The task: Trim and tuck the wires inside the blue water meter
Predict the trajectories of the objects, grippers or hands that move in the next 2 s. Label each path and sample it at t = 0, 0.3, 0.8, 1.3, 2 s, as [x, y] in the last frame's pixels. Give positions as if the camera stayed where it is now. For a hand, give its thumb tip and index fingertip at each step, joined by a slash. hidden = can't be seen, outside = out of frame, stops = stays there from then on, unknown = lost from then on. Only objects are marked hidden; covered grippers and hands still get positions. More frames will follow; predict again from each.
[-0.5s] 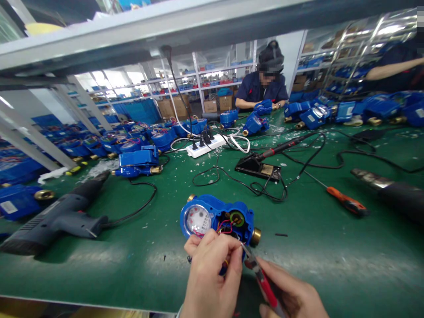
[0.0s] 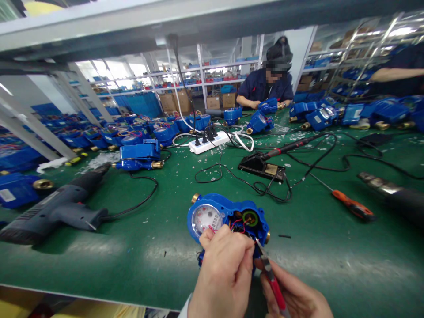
red-handled wire cutters: hidden hidden [321, 245] [309, 257] [304, 240]
left hand: [241, 247]/[251, 261] [240, 248]/[252, 261] [247, 250]/[256, 261] [251, 249]/[259, 261] [250, 253]/[261, 263]

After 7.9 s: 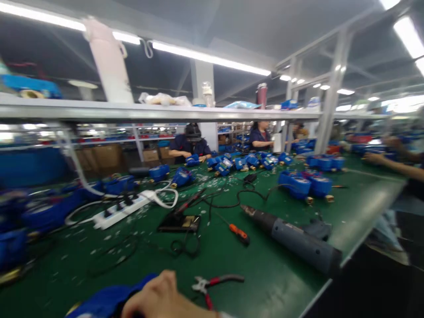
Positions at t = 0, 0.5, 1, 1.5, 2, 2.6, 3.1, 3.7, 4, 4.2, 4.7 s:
open blue water meter with wires: [123, 305] outside outside outside outside outside outside outside outside outside outside

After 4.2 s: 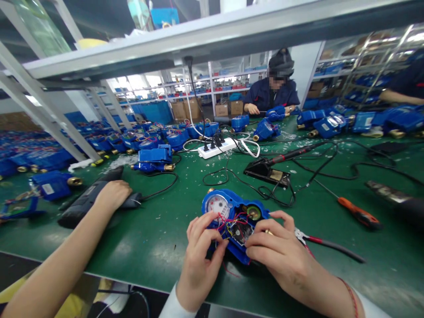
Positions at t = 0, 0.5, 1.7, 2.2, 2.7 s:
left hand: [216, 236]/[220, 243] [216, 243]/[222, 248] [219, 268]/[223, 262] unknown
right hand: [255, 247]/[246, 258] [246, 243]/[249, 257] [248, 246]/[240, 251] [248, 246]/[239, 245] [256, 240]/[245, 240]

